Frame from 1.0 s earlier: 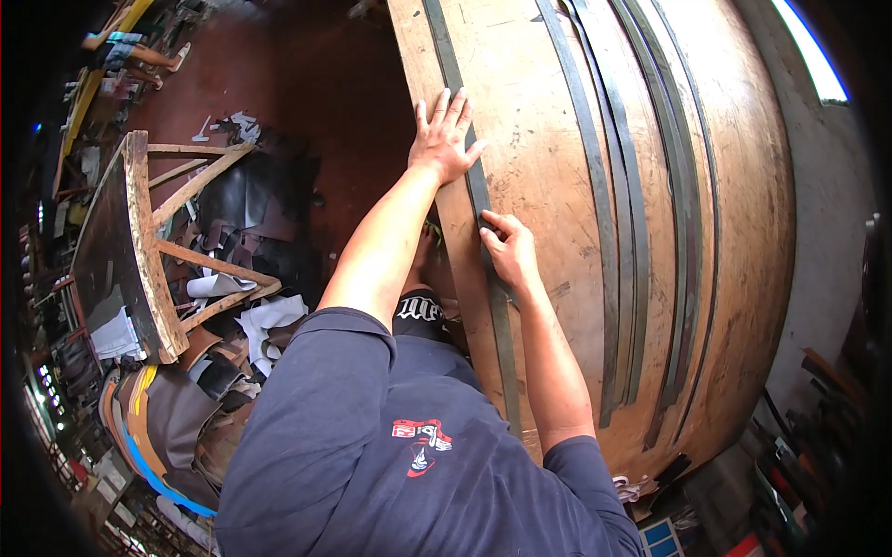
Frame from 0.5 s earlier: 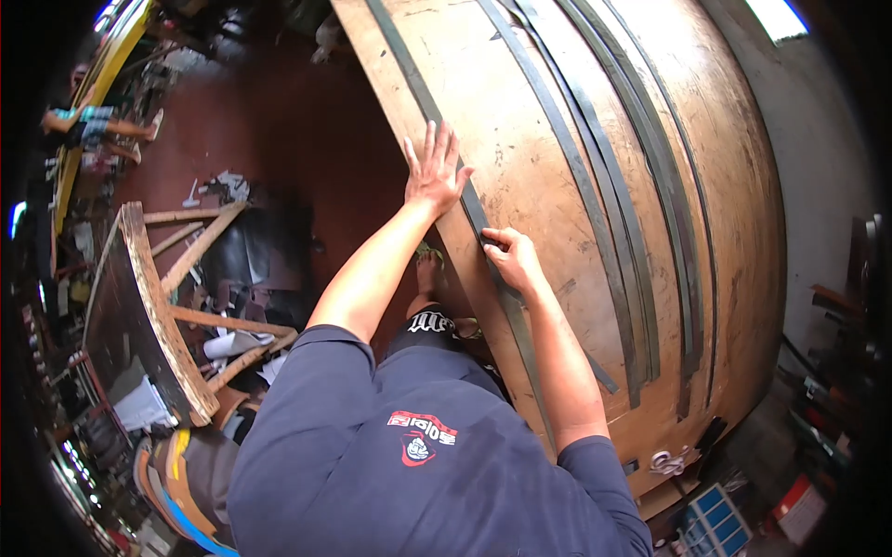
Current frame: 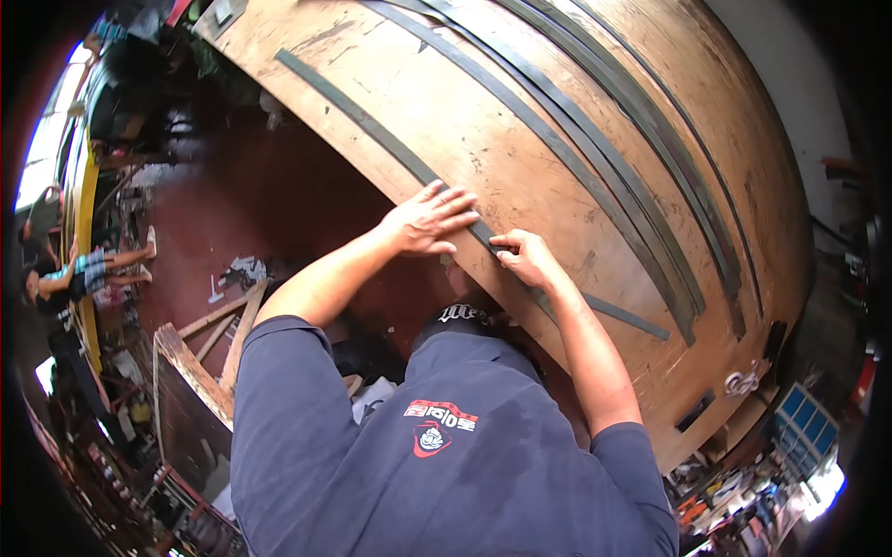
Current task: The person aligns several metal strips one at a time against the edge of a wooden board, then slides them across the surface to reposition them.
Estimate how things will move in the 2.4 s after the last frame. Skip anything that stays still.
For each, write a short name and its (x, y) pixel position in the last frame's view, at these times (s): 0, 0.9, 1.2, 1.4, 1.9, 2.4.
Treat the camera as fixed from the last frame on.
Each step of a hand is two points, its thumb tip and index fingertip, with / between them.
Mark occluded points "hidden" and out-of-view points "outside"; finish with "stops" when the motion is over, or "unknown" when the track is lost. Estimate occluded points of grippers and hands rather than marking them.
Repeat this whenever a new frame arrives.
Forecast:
long dark flat strip: (471, 223) (499, 254) stops
left hand: (450, 250)/(472, 210) (471, 206)/(439, 178) stops
right hand: (501, 256)/(493, 240) (537, 294)/(528, 255) (537, 298)/(524, 270) (535, 295)/(525, 274) stops

